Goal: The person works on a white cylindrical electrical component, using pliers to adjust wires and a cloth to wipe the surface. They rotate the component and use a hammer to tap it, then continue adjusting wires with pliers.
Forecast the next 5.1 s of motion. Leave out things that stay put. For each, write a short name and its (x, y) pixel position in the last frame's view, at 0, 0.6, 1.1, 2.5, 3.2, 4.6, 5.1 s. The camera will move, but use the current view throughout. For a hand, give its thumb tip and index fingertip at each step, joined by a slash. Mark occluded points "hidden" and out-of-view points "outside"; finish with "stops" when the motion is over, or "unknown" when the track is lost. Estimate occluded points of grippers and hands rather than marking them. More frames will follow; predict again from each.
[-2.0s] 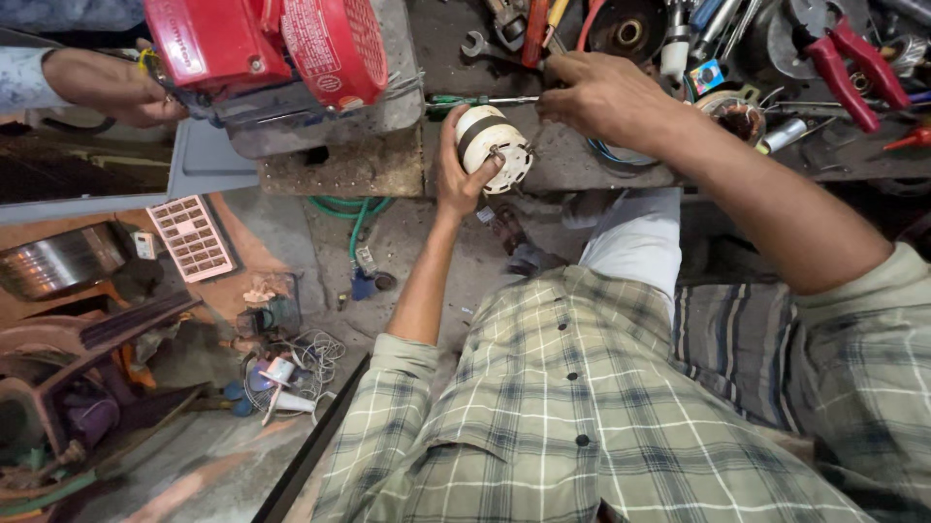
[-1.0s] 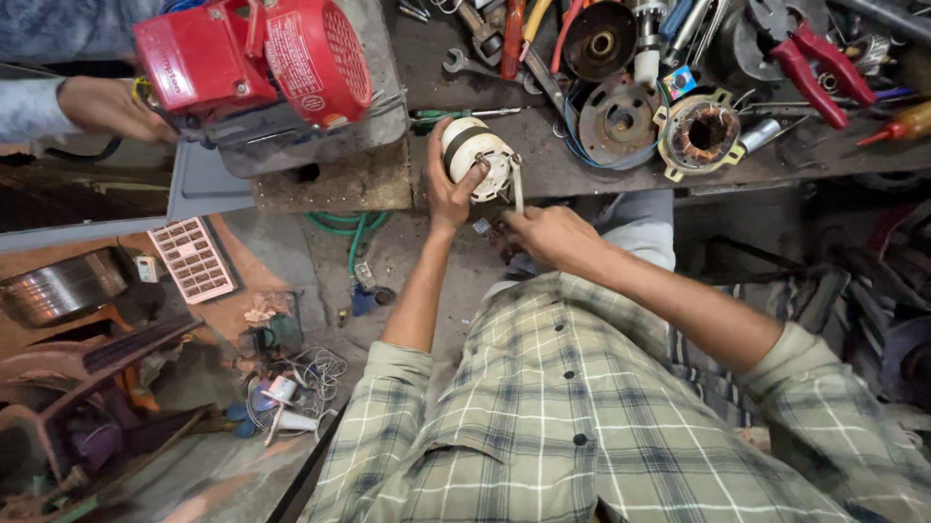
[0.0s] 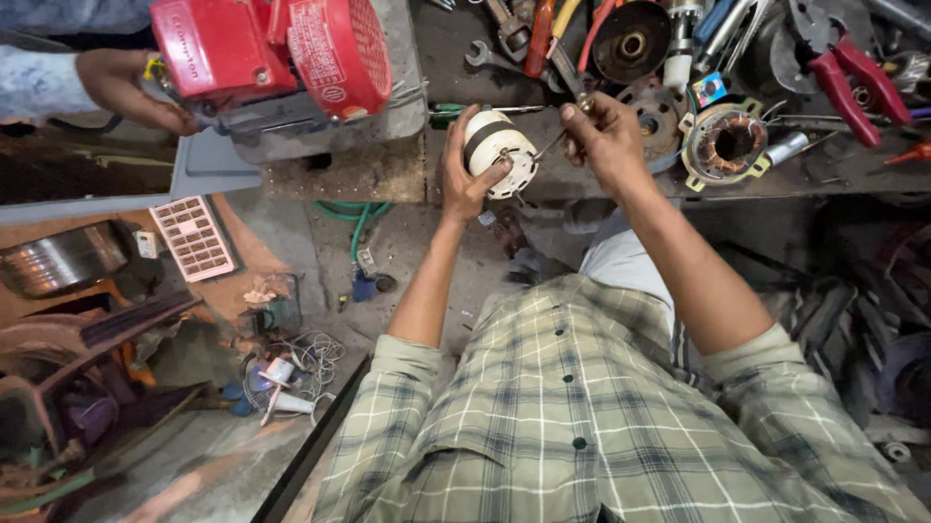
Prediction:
white cylindrical motor with black band: (499, 153) (498, 163) (532, 167) (548, 157) (542, 159) (535, 166) (535, 165)
small silver wrench: (557, 137) (564, 165) (599, 192) (586, 192) (578, 200) (571, 192) (560, 206)
left hand: (509, 166)/(473, 106) (498, 181)/(462, 112) (541, 202)/(508, 137) (552, 194)/(533, 116) (552, 191)/(520, 122) (541, 198)/(523, 127) (540, 197)/(526, 124)
right hand: (566, 107)/(573, 124) (577, 155)/(577, 161) (615, 191)/(613, 187) (590, 199)/(588, 199) (582, 212)/(573, 208) (574, 186)/(585, 195) (561, 219)/(552, 218)

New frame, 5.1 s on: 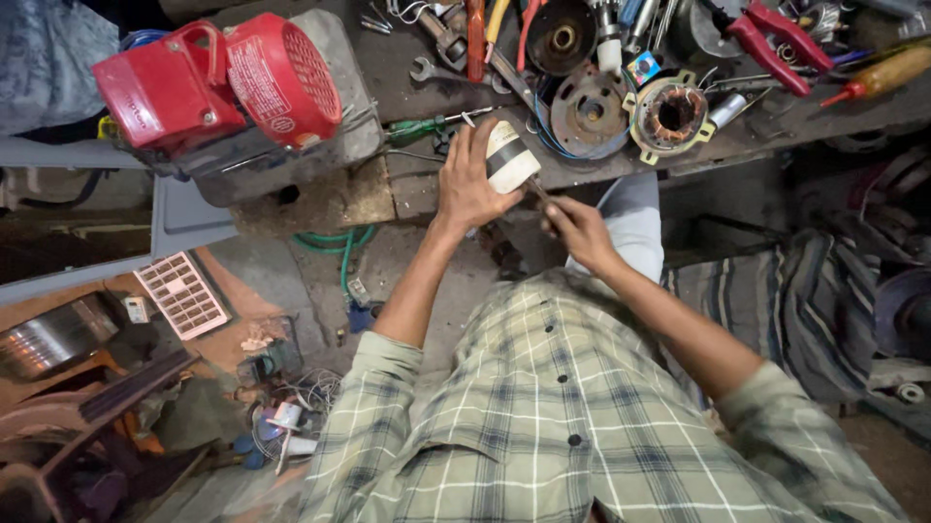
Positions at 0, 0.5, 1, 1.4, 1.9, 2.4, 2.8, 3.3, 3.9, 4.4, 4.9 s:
white cylindrical motor with black band: (508, 157) (508, 156) (511, 156) (515, 152) (525, 150) (551, 140) (562, 137) (552, 125) (530, 98) (558, 102) (562, 115)
small silver wrench: (543, 196) hidden hidden hidden (574, 154) (603, 150) (611, 165) (626, 171) (667, 78) (675, 78) (675, 78)
left hand: (519, 190)/(491, 117) (519, 193)/(491, 118) (524, 191)/(494, 117) (530, 186)/(498, 113) (537, 186)/(506, 110) (566, 174)/(534, 95) (576, 173)/(545, 89) (557, 169)/(531, 78) (567, 159)/(546, 111) (569, 89)/(558, 80) (566, 116)/(567, 99)
right hand: (546, 209)/(537, 210) (582, 177)/(562, 161) (566, 192)/(547, 176) (563, 182)/(542, 165) (585, 151)/(595, 130) (613, 148)/(616, 134) (616, 166)/(618, 163) (641, 186)/(648, 171) (667, 100)/(669, 68) (575, 143)/(582, 77) (583, 159)/(587, 86)

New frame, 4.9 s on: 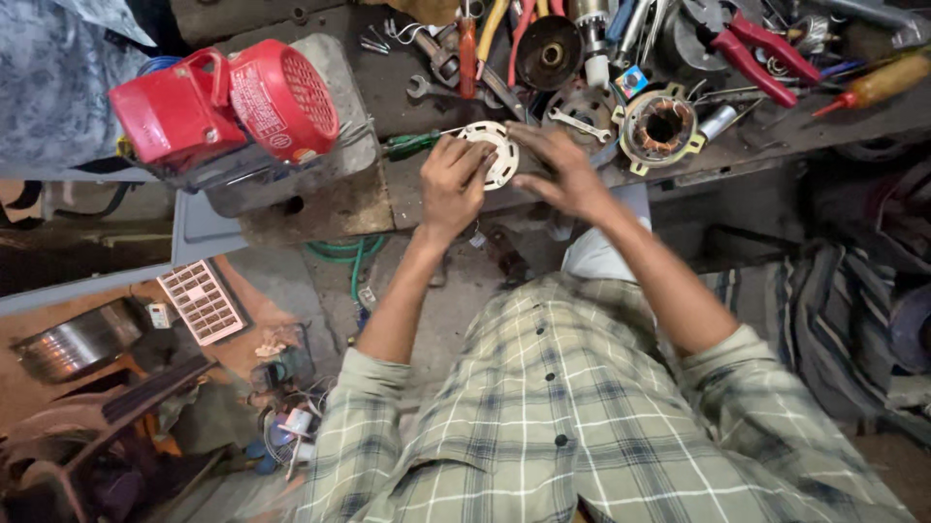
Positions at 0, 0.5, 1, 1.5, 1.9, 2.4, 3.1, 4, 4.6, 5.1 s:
white cylindrical motor with black band: (486, 155) (473, 148) (473, 151) (475, 167) (475, 167) (470, 166) (461, 167) stops
red-handled pliers: (752, 46) (734, 43) (543, 194) (553, 216) (540, 214) (568, 192) (538, 193) (570, 205) (527, 215) (564, 211)
left hand: (489, 156)/(488, 144) (477, 139)/(467, 132) (471, 145)/(468, 134) (473, 159)/(466, 153) (475, 169)/(468, 160) (470, 163)/(466, 154) (462, 164)/(457, 159) (458, 169)/(467, 147) (455, 159)/(454, 149) (461, 159)/(453, 154)
right hand: (514, 187)/(512, 130) (737, 86)/(757, 21) (535, 204)/(556, 184) (543, 220)/(563, 194) (549, 227)/(560, 213) (558, 210)/(576, 191) (533, 219)/(541, 191) (561, 224)/(574, 195) (523, 224)/(538, 212) (556, 234)/(573, 212)

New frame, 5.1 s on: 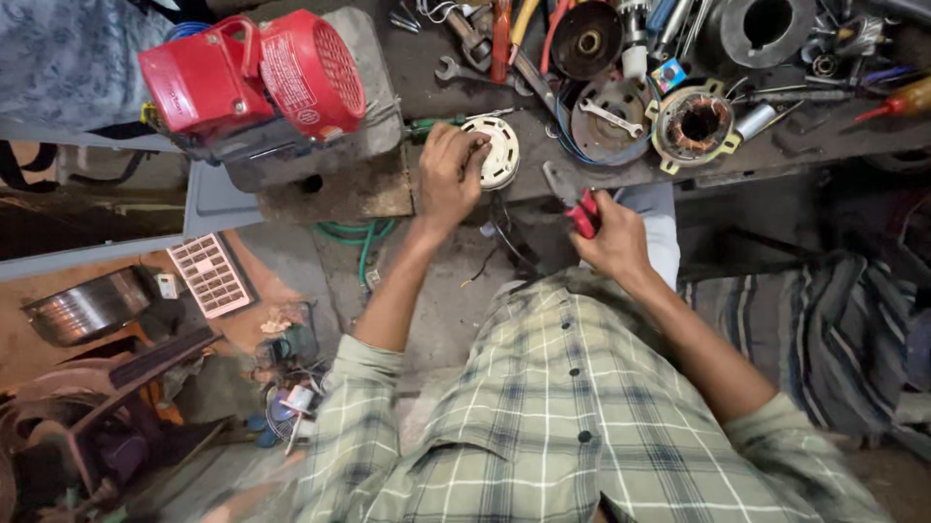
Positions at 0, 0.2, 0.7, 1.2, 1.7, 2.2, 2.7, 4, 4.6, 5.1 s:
red-handled pliers: (577, 206) (581, 207) (578, 193) (586, 207) (575, 181) (523, 201) (618, 194) (560, 126) (599, 221) (575, 198)
left hand: (488, 149)/(482, 143) (491, 135)/(479, 141) (493, 142)/(490, 129) (496, 154)/(493, 144) (513, 170)/(475, 112) (519, 174)/(481, 112) (497, 151)/(496, 135) (506, 179)/(465, 143) (486, 163)/(483, 153) (484, 157)/(476, 149)
right hand: (574, 230)/(593, 209) (574, 232)/(593, 208) (571, 218)/(588, 196) (582, 231)/(592, 195) (580, 199)/(585, 155) (538, 188)/(520, 167) (600, 211)/(627, 172) (562, 156)/(566, 110) (584, 238)/(601, 205) (564, 225)/(587, 173)

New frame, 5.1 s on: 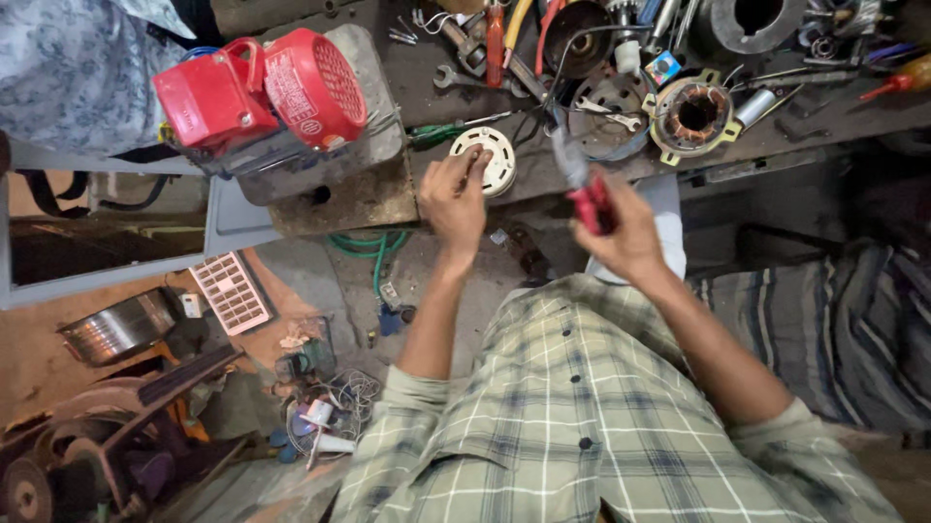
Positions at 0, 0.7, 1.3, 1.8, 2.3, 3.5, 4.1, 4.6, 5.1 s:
white cylindrical motor with black band: (483, 163) (484, 161) (486, 153) (495, 135) (536, 154) (489, 134) (489, 134) (487, 159) (496, 167)
red-handled pliers: (585, 192) (536, 200) (637, 219) (685, 194) (615, 167) (739, 17) (740, 27) (691, 108) (575, 162)
left hand: (487, 152)/(478, 144) (483, 159)/(478, 148) (514, 181)/(476, 109) (463, 116)/(469, 104) (497, 138)/(516, 125) (494, 127)/(482, 113) (490, 135)/(485, 124) (446, 184)/(446, 181) (479, 207)/(481, 219)
right hand: (575, 221)/(596, 164) (539, 224)/(556, 186) (616, 259)/(610, 209) (637, 181)/(670, 168) (639, 188)/(648, 160) (744, 50)/(768, 9) (742, 55)/(767, 15) (671, 119)/(662, 94) (572, 192)/(576, 165)

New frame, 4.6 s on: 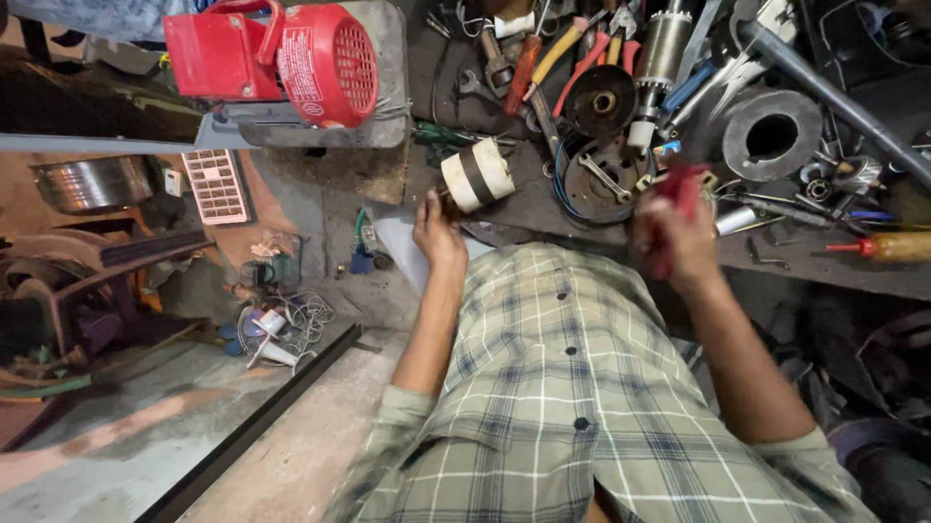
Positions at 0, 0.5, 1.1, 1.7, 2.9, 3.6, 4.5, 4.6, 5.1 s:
white cylindrical motor with black band: (477, 176) (484, 185) (475, 186) (467, 185) (486, 167) (505, 149) (504, 162) (494, 166) (471, 152)
red-handled pliers: (675, 206) (558, 201) (535, 213) (564, 203) (596, 203) (778, 146) (823, 150) stops
left hand: (429, 187)/(432, 183) (454, 219)/(453, 229) (444, 222)/(452, 235) (445, 207)/(412, 187) (493, 212)/(468, 133) (478, 179)/(492, 128) (472, 186)/(488, 146) (459, 188)/(487, 151) (500, 140)/(440, 119)
right hand: (652, 210)/(657, 180) (545, 235)/(561, 209) (532, 239)/(540, 225) (555, 234)/(576, 218) (581, 228)/(595, 196) (741, 166)/(775, 126) (552, 206)/(545, 223) (539, 216)/(544, 237) outside

